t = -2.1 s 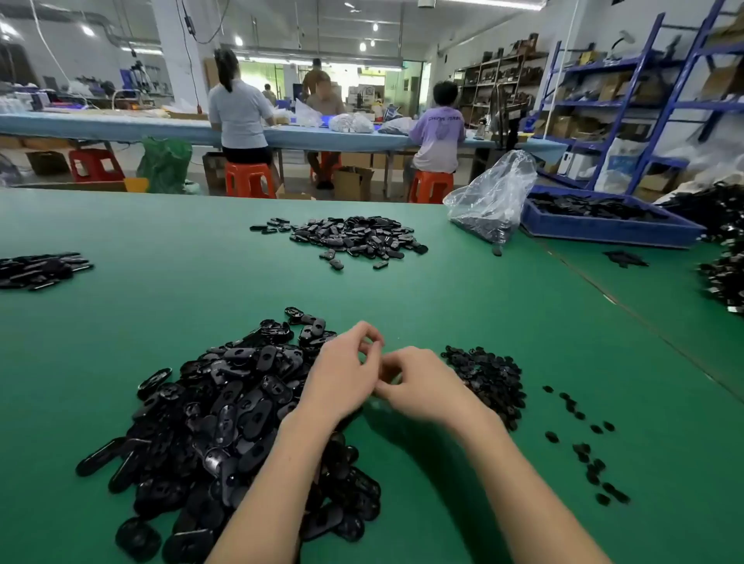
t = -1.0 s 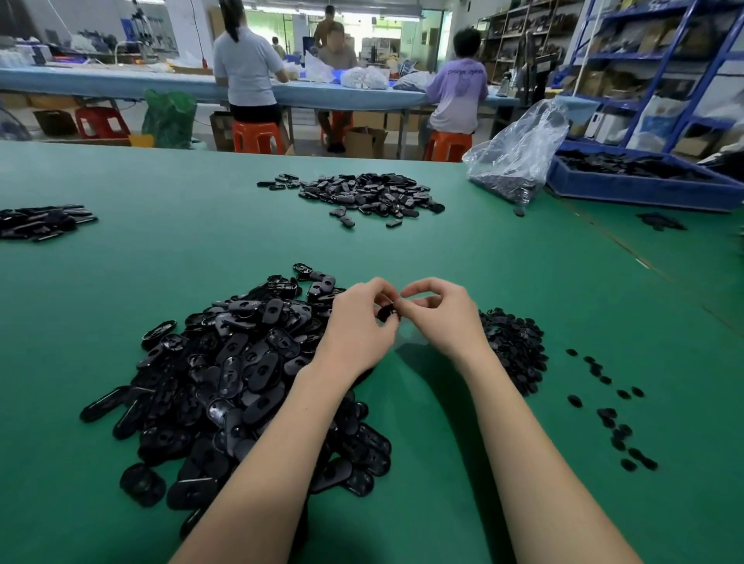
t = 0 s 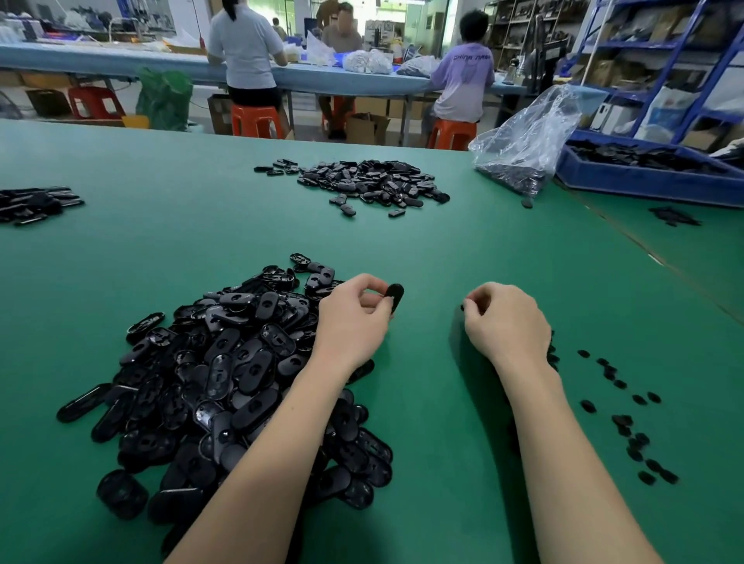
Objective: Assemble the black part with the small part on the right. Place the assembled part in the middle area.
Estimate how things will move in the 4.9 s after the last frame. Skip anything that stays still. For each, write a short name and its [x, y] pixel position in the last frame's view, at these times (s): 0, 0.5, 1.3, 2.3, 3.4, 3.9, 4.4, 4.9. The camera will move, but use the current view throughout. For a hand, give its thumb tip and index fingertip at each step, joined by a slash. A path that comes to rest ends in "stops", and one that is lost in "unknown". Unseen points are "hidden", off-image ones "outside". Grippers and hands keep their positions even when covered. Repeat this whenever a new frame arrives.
black oval plastic part: [394, 295] [389, 289] [400, 285] [393, 288] [392, 301] [393, 293] [397, 256] [399, 254]
small black disc: [463, 307] [403, 295] hidden hidden hidden hidden hidden hidden
left hand: [389, 297]/[391, 295] [391, 300]/[388, 275] [394, 292]/[397, 280] [390, 291]/[394, 290] [391, 301]/[393, 302] [385, 295]/[378, 278] [387, 305]/[377, 297] [380, 311]/[377, 298]
right hand: [473, 299]/[467, 302] [405, 294]/[401, 290] [409, 286]/[411, 289] [400, 287]/[408, 290] [396, 310]/[408, 312] [400, 305]/[404, 291] [403, 261]/[407, 259] [405, 270]/[403, 264]

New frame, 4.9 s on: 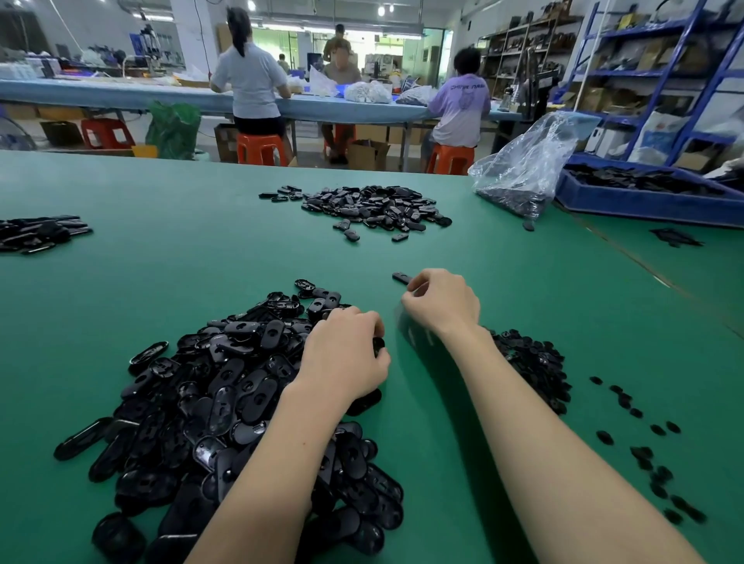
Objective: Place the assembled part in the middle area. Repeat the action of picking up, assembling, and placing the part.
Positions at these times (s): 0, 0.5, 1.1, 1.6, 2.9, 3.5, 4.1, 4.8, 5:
black oval plastic part: [378, 344] [383, 342] [400, 331] [394, 328] [387, 323] [398, 321] [394, 335] [392, 328] [390, 327]
left hand: [386, 338]/[383, 324] [387, 341]/[384, 318] [394, 326]/[398, 327] [395, 332]/[394, 320] [396, 323]/[386, 312] [399, 335]/[401, 293] [389, 329]/[389, 327] [383, 324]/[393, 320] [379, 324]/[391, 319]
right hand: [410, 295]/[408, 289] [396, 337]/[390, 331] [414, 328]/[411, 324] [438, 322]/[436, 311] [402, 317]/[402, 319] [407, 316]/[406, 312] [401, 328]/[403, 324] [393, 327]/[401, 329] [390, 323]/[403, 321]

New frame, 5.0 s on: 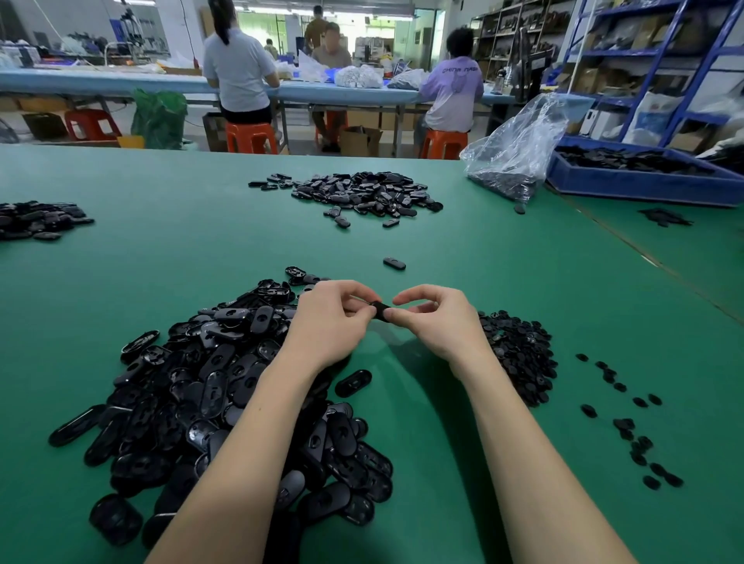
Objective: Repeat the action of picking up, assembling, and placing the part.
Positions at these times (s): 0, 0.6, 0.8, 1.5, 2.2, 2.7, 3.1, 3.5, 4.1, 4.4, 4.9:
left hand: [369, 308]/[380, 303] [375, 309]/[379, 305] [379, 313]/[379, 309] [380, 315]/[381, 310] [379, 315]/[378, 309] [380, 313]/[382, 307] [380, 314]/[379, 308] [379, 311]/[376, 303] [379, 312]/[375, 296] [381, 312]/[377, 296] [385, 314]/[382, 297]

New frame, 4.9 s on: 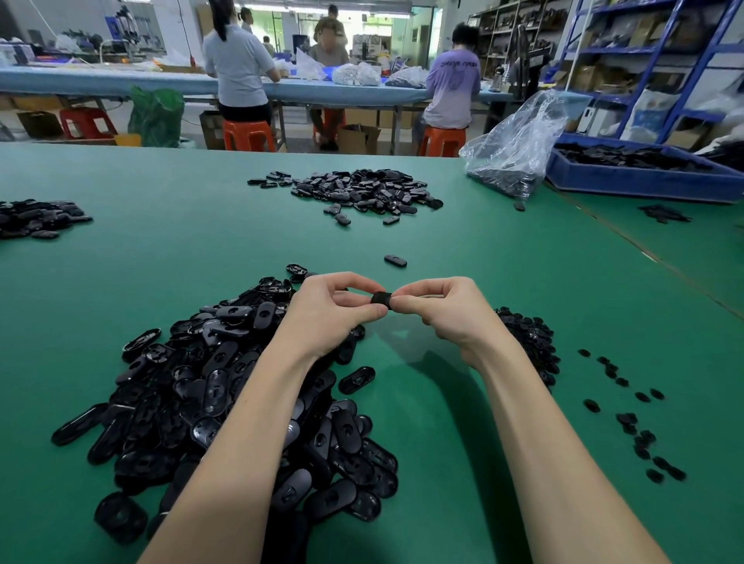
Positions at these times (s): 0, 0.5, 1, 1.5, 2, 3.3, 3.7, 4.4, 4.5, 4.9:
black oval plastic part: [381, 300] [380, 297] [376, 290] [378, 294] hidden [388, 260] stops
black oval plastic part: hidden hidden hidden hidden hidden hidden [349, 303] [364, 300] [374, 303] [387, 317]
left hand: [388, 310]/[385, 294] [378, 302]/[383, 296] [378, 292]/[380, 288] [383, 297]/[382, 292] [385, 327]/[398, 277] [347, 307]/[332, 293] [343, 309]/[334, 293] [362, 308]/[356, 273] [377, 303]/[374, 281] [386, 311]/[384, 296]
right hand: [391, 300]/[395, 301] [381, 300]/[397, 301] [383, 291]/[395, 296] [387, 296]/[397, 300] [406, 289]/[409, 294] [348, 297]/[333, 293] [350, 304]/[344, 293] [376, 292]/[371, 291] [382, 295]/[381, 289] [481, 298]/[469, 296]

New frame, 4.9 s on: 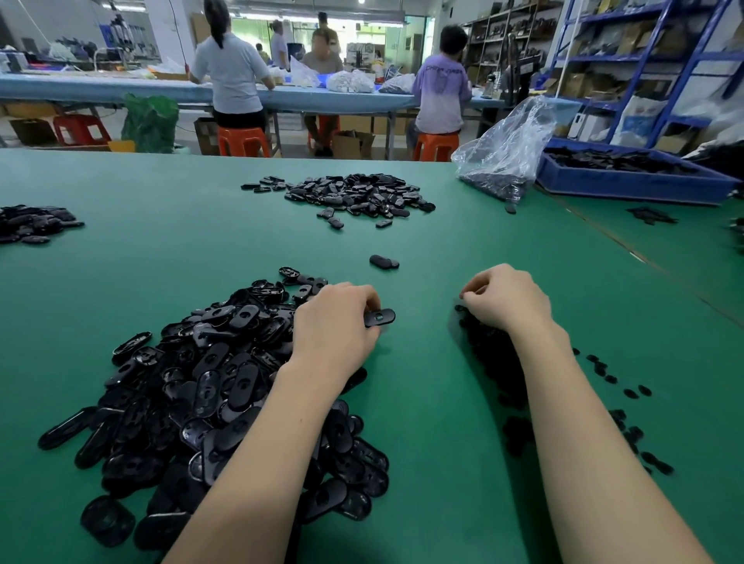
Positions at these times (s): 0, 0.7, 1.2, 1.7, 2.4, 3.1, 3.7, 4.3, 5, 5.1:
black oval plastic part: [379, 317] [378, 320] [380, 321] [382, 322] [376, 319] [373, 318] [373, 303] [383, 263] stops
small black disc: [462, 297] [394, 313] hidden hidden hidden hidden hidden hidden hidden hidden
left hand: [378, 311]/[375, 297] [375, 316]/[374, 302] [383, 316]/[381, 305] [391, 316]/[387, 308] [377, 316]/[379, 312] [381, 318]/[376, 319] [368, 306]/[363, 289] [359, 312]/[356, 304] stops
right hand: [472, 298]/[460, 297] [396, 318]/[396, 313] [389, 321]/[393, 317] [377, 320]/[395, 313] [380, 323]/[393, 318] [384, 320]/[392, 318] [386, 311]/[388, 297] [390, 266]/[390, 256] [362, 300]/[356, 296] [364, 300]/[360, 295]

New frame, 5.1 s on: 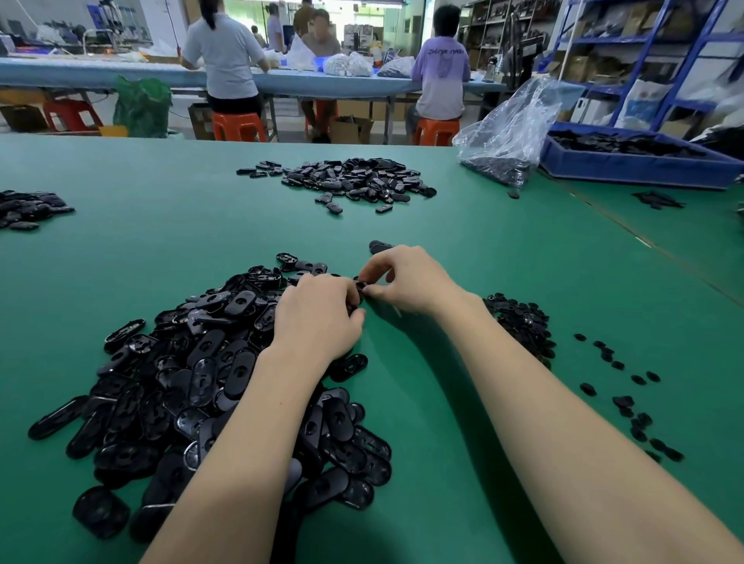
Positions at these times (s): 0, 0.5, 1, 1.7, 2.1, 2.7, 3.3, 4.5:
black oval plastic part: [358, 291] [376, 306] [386, 308] stops
left hand: [362, 300]/[357, 293] [377, 302]/[378, 282] [388, 304]/[387, 292] [392, 305]/[389, 295] [391, 307]/[388, 296] [394, 305]/[389, 294] [392, 304]/[387, 293] [398, 303]/[394, 294]
right hand: [365, 286]/[361, 282] [388, 315]/[385, 308] [465, 289]/[457, 285] [462, 297]/[452, 293] [429, 290]/[427, 283] [410, 298]/[404, 298] [411, 301]/[401, 299] [393, 306]/[403, 299]

